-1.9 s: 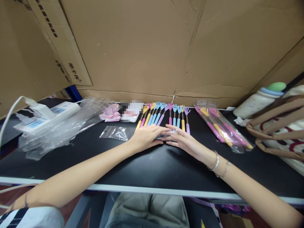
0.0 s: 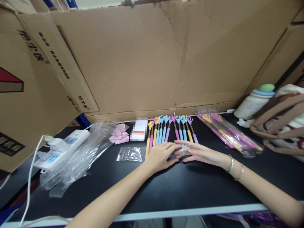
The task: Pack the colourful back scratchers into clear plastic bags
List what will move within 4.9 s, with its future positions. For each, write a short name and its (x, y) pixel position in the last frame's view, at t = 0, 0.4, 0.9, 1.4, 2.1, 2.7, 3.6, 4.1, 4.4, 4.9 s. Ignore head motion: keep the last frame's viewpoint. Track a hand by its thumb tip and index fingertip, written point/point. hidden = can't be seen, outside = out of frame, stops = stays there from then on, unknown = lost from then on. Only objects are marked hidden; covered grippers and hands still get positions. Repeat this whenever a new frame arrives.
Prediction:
purple back scratcher: (192, 130) (192, 130) (192, 130) (192, 130) (192, 130) (197, 137) (195, 138) (193, 144) (191, 146) (180, 150)
clear plastic bag: (152, 153) (152, 153) (153, 155) (151, 154) (150, 153) (150, 153) (145, 148) (145, 150) (145, 150) (148, 153)
left hand: (179, 159)/(181, 147) (178, 159)/(181, 148) (178, 160)/(182, 149) (178, 160)/(181, 148) (176, 157)/(176, 142) (176, 157)/(176, 143) (168, 149)/(168, 135) (168, 151)/(170, 135) (169, 153)/(171, 137) (174, 158)/(176, 143)
right hand: (188, 151)/(175, 142) (188, 152)/(175, 143) (187, 154)/(175, 144) (185, 154)/(175, 144) (201, 130)/(200, 123) (196, 140)/(195, 133) (206, 143)/(200, 139) (204, 148)/(196, 144) (203, 149)/(195, 146) (192, 153)/(185, 149)

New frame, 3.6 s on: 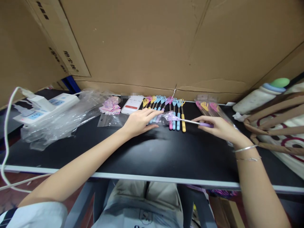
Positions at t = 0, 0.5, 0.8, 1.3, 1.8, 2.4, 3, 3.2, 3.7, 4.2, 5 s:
purple back scratcher: (188, 121) (185, 126) (182, 127) (170, 129) (164, 130) (161, 126) (154, 127) (153, 127) (148, 126) (146, 127) (144, 128)
clear plastic bag: (135, 120) (135, 123) (135, 123) (137, 126) (134, 125) (134, 124) (135, 126) (135, 126) (137, 127) (140, 127) (139, 129)
left hand: (158, 125)/(161, 112) (158, 128)/(163, 113) (158, 129)/(164, 115) (162, 134)/(168, 122) (162, 131)/(167, 126) (161, 130)/(165, 122) (162, 136)/(166, 120) (154, 129)/(159, 123) (152, 127)/(157, 121) (153, 127)/(158, 122) (154, 130)/(160, 124)
right hand: (198, 127)/(193, 123) (194, 130)/(188, 126) (193, 131)/(186, 128) (181, 134)/(175, 129) (175, 133)/(174, 128) (177, 129)/(176, 128) (173, 131)/(174, 129) (173, 132)/(175, 130) (178, 125)/(174, 126) (176, 127)/(173, 126) (177, 126)/(170, 123)

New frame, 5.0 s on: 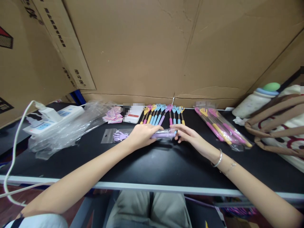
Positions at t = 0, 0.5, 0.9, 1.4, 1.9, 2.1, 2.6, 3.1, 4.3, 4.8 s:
purple back scratcher: (145, 135) (145, 135) (144, 134) (144, 135) (144, 135) (143, 136) (145, 137) (147, 138) (161, 121) (167, 124)
clear plastic bag: (140, 136) (141, 134) (140, 134) (140, 134) (139, 135) (139, 136) (141, 136) (143, 137) (158, 120) (167, 124)
left hand: (155, 136)/(161, 130) (154, 136)/(160, 130) (154, 136)/(159, 130) (154, 136)/(159, 130) (153, 136)/(159, 129) (153, 136)/(159, 129) (158, 139)/(161, 130) (159, 134)/(159, 128) (162, 124)/(163, 119) (168, 121)/(166, 121)
right hand: (177, 131)/(171, 128) (175, 132)/(172, 130) (177, 130)/(176, 132) (178, 128)/(179, 129) (176, 131)/(176, 127) (175, 133)/(175, 129) (174, 134)/(176, 135) (176, 131)/(179, 134) (192, 124)/(197, 126) (178, 143)/(175, 145)

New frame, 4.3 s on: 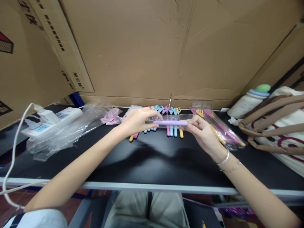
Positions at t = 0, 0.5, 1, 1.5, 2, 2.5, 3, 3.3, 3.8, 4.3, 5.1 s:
purple back scratcher: (157, 122) (163, 124) (160, 127) stops
clear plastic bag: (154, 121) (163, 124) (160, 127) stops
left hand: (158, 125)/(159, 120) (164, 121)/(163, 121) (158, 139)/(159, 135) (161, 156)/(159, 148) (158, 145)/(156, 147) (161, 151)/(158, 147) (159, 148)/(156, 148) (159, 148)/(157, 148) (158, 146)/(157, 146) (155, 147)/(158, 146) (152, 147)/(155, 148)
right hand: (186, 124)/(191, 126) (174, 142)/(171, 145) (167, 147)/(167, 151) (165, 150)/(165, 151) (165, 147)/(166, 148) (163, 147)/(165, 150) (164, 147)/(165, 149) (163, 147)/(165, 148) (164, 145)/(164, 145) (165, 147)/(164, 147) (171, 150)/(164, 150)

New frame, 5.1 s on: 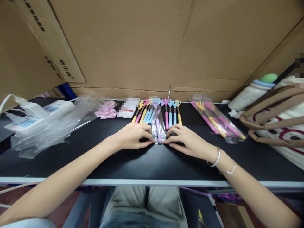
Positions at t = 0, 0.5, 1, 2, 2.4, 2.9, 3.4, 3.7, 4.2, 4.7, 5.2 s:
purple back scratcher: (157, 122) (158, 122) (159, 123) (158, 121) (158, 114) (155, 121) (158, 125) (160, 127) (187, 107) (233, 108) (222, 119)
clear plastic bag: (158, 122) (159, 123) (160, 124) (160, 122) (161, 116) (158, 123) (159, 126) (162, 128) (188, 108) (235, 110) (224, 120)
left hand: (151, 142)/(154, 143) (151, 130)/(151, 126) (157, 136)/(162, 128) (153, 132)/(158, 126) (152, 123)/(155, 120) (157, 127)/(152, 129) (160, 132)/(155, 132) (161, 132)/(154, 133) (156, 139)/(156, 140) (155, 138)/(158, 141) (153, 137)/(156, 140)
right hand: (170, 145)/(164, 144) (171, 131)/(166, 129) (166, 131)/(162, 128) (162, 129)/(158, 125) (167, 126)/(160, 119) (163, 128)/(158, 124) (159, 133)/(159, 125) (161, 133)/(161, 124) (188, 114)/(185, 103) (238, 112)/(231, 105) (228, 124)/(222, 118)

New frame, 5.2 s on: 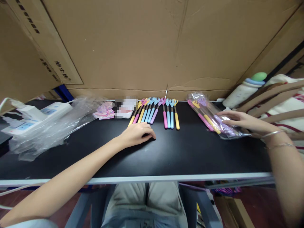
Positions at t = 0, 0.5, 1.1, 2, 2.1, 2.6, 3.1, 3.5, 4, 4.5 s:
clear plastic bag: hidden hidden hidden hidden hidden hidden hidden (69, 121) (70, 123) (90, 116)
left hand: (151, 135)/(154, 138) (151, 134)/(154, 138) (147, 131)/(151, 135) (148, 131)/(152, 135) (148, 132)/(152, 135) (147, 131)/(151, 135) (130, 111)/(133, 113) (97, 100)/(100, 101) (109, 112)/(103, 106) (121, 105)/(119, 99)
right hand: (222, 121)/(216, 116) (209, 118)/(206, 110) (159, 134)/(157, 137) (161, 134)/(157, 138) (161, 134)/(157, 138) (162, 134)/(158, 138) (163, 132)/(159, 136) (164, 132)/(160, 135) (164, 133)/(160, 137) (165, 130)/(160, 132)

